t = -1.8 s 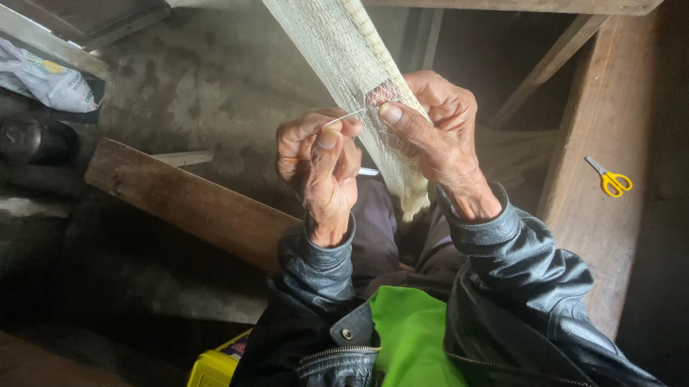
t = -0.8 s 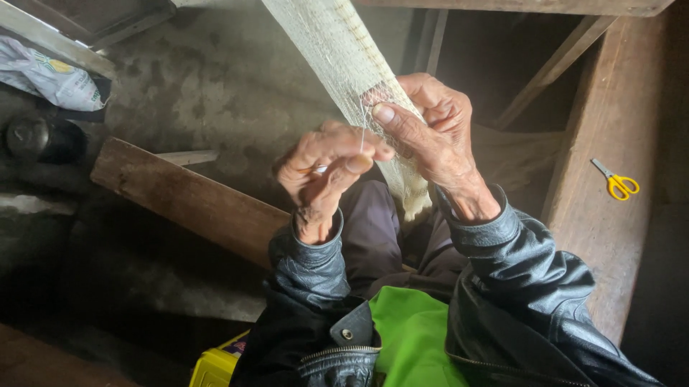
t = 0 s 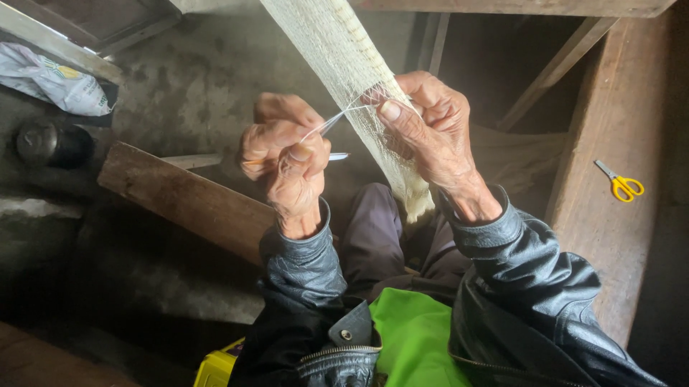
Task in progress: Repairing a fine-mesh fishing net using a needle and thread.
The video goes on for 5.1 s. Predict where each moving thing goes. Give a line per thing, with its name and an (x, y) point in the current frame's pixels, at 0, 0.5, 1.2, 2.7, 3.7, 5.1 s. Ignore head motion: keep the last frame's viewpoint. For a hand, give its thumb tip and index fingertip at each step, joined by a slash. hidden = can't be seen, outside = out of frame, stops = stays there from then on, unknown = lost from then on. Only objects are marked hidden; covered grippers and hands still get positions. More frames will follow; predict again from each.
white netting needle: (334, 157) (353, 163) (371, 168) (363, 163) (377, 173) (339, 159)
thin white thread: (336, 117) (339, 117) (352, 125) (339, 113) (363, 123) (371, 158)
left hand: (304, 144)/(311, 133) (324, 133)/(330, 127) (341, 131)/(347, 122) (331, 125)/(332, 116) (363, 134)/(363, 123) (275, 137)/(313, 114)
right hand: (383, 107)/(380, 97) (396, 102)/(381, 102) (403, 99)/(381, 97) (371, 135)/(390, 109) (362, 131)/(363, 119) (373, 175)/(375, 157)

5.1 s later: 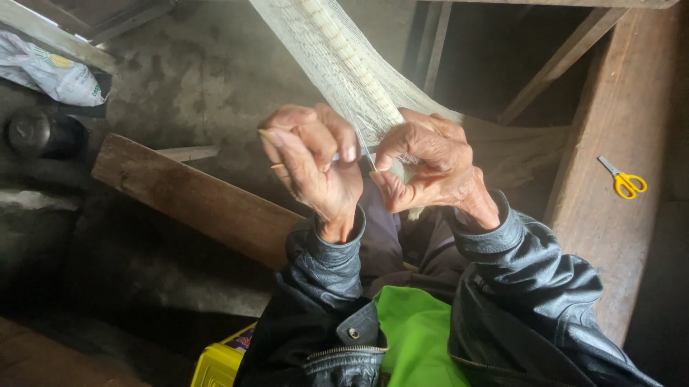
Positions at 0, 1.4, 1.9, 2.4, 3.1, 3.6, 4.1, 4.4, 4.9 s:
white fine-mesh fishing net: (351, 77) (362, 77) (357, 76) (361, 74) (360, 69) (366, 65) (369, 65) (366, 64) (363, 69)
white netting needle: (335, 158) hidden (352, 187) hidden hidden (304, 148) (295, 144) (303, 147) (329, 168)
thin white thread: (368, 157) (379, 153) (359, 153) (381, 151) (354, 146) (387, 134) (384, 140) (392, 158) (385, 138)
left hand: (268, 135)/(307, 111) (393, 164)/(368, 144) (346, 148)/(342, 138) (387, 167)/(385, 162) (352, 167)/(349, 165) (395, 163)/(394, 162) (383, 145)/(400, 145) (385, 159)/(383, 149) (378, 144)/(372, 145)
right hand: (370, 175)/(372, 156) (384, 166)/(388, 149) (375, 156)/(376, 148) (404, 152)/(390, 142) (401, 149)/(392, 140) (396, 148)/(395, 135) (391, 130)/(397, 128) (398, 143)/(410, 118) (389, 134)/(393, 142)

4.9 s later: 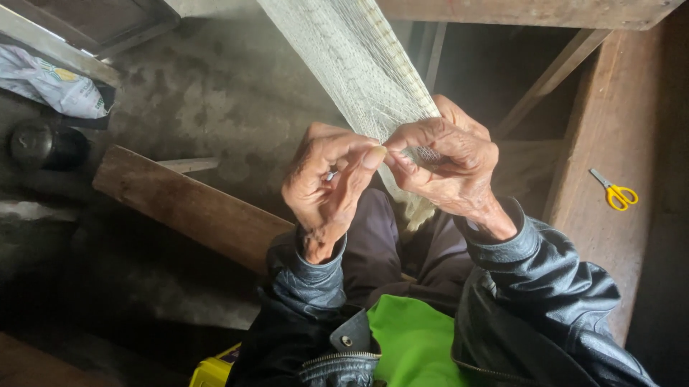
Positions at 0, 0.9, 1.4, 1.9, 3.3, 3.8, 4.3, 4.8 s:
white fine-mesh fishing net: (363, 82) (369, 81) (399, 62) (394, 62) (392, 73) (391, 77) (408, 69) (415, 65)
white netting needle: (329, 174) (327, 169) (340, 162) (342, 158) (336, 147) (330, 153) (336, 150) (339, 150)
thin white thread: (383, 146) (380, 127) (402, 110) (403, 104) (404, 90) (392, 102) (416, 82) (422, 85)
left hand: (377, 151)/(371, 153) (367, 140)/(359, 140) (385, 132)/(377, 136) (389, 129)/(377, 131) (385, 111)/(374, 119) (375, 119)/(367, 125) (385, 115)/(375, 122) (391, 117)/(381, 122)
right hand: (388, 143)/(391, 151) (425, 116)/(435, 107) (466, 94)/(473, 91) (459, 89)/(470, 81) (413, 143)/(422, 147) (472, 117)/(466, 109) (490, 94)/(506, 91) (463, 115)/(503, 127)

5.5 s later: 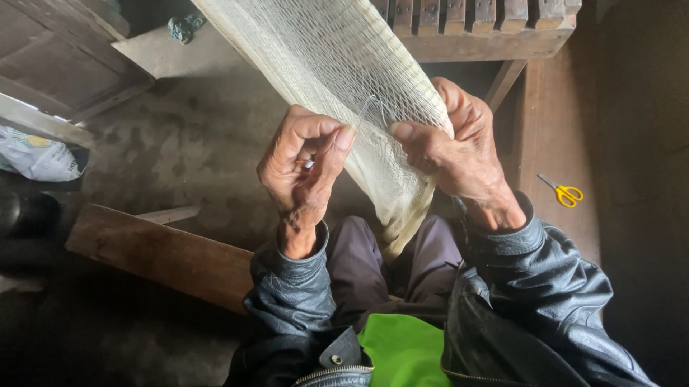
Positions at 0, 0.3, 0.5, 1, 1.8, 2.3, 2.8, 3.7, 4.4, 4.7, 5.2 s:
white fine-mesh fishing net: (355, 91) (353, 92) (351, 92) (352, 93) (340, 91) stops
white netting needle: (308, 164) (310, 164) (312, 163) (312, 160) (288, 175) (291, 176) (294, 178) (304, 173) (309, 171) stops
thin white thread: (364, 110) (367, 112) (368, 114) (368, 115) (353, 126) (349, 143) (351, 135) (357, 124) stops
left hand: (349, 132)/(341, 139) (349, 132)/(342, 139) (352, 132)/(346, 140) (352, 129)/(345, 137) (328, 149)/(329, 127) (333, 163)/(332, 149) (335, 160)/(335, 148) (341, 138)/(342, 129) (352, 142)/(346, 135) (350, 139)/(343, 124) (354, 138)/(345, 132)
right hand: (394, 130)/(444, 135) (399, 124)/(398, 111) (404, 120)/(399, 114) (399, 127)/(390, 114) (382, 135)/(380, 118) (377, 140)/(375, 125) (380, 135)/(376, 125) (371, 130)/(367, 120) (372, 132)/(366, 118) stops

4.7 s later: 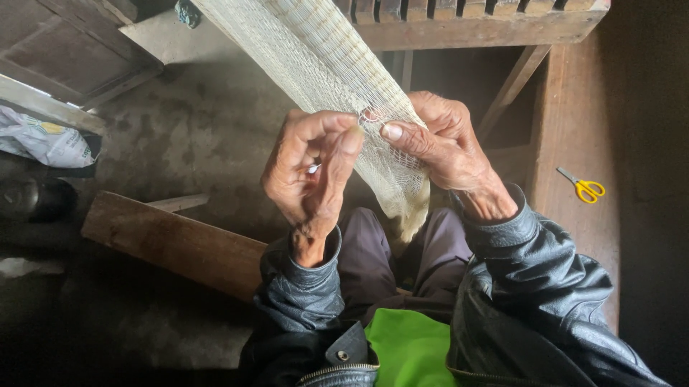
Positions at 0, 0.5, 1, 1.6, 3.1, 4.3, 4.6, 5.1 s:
white fine-mesh fishing net: (347, 82) (346, 82) (345, 85) (344, 85) (332, 86) (336, 83) stops
thin white thread: (363, 117) (362, 116) (363, 121) (364, 124) (357, 136) hidden hidden (371, 156)
left hand: (357, 136)/(350, 120) (362, 134)/(352, 128) (358, 139)/(353, 133) (366, 138)/(358, 137) (361, 146)/(347, 148) (361, 143)/(355, 144) (362, 142)/(355, 138) (377, 188)/(360, 169)
right hand: (378, 125)/(372, 111) (378, 128)/(372, 109) (387, 138)/(381, 121) (378, 134)/(369, 119) (360, 133)/(356, 129) (361, 131)/(375, 131) (360, 117)/(383, 134) (359, 121)/(392, 135)

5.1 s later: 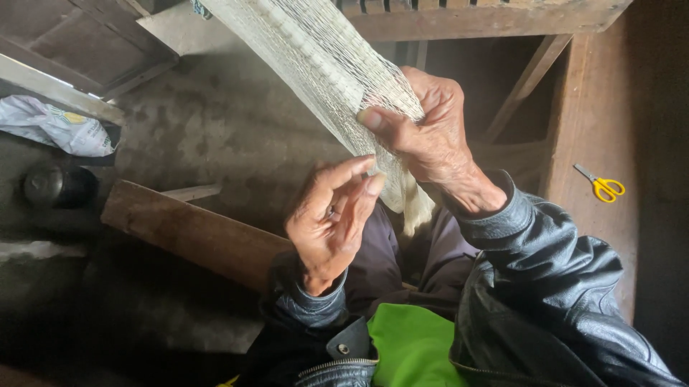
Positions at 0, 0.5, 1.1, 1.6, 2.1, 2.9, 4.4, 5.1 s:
thin white thread: (377, 151) (398, 175) (412, 201) (411, 202) (409, 200) (398, 196) (297, 153) (317, 169)
left hand: (382, 183)/(365, 164) (402, 208)/(403, 192) (437, 234)/(433, 224) (436, 238)/(433, 227) (434, 236)/(432, 225) (416, 231)/(412, 221) (246, 192)/(240, 196) (239, 176)/(261, 179)
right hand: (364, 114)/(399, 129) (363, 114)/(401, 128) (361, 128)/(387, 146) (362, 125)/(378, 137) (352, 125)/(380, 142) (369, 115)/(371, 112) (378, 114)/(379, 118) (373, 112)/(368, 107)

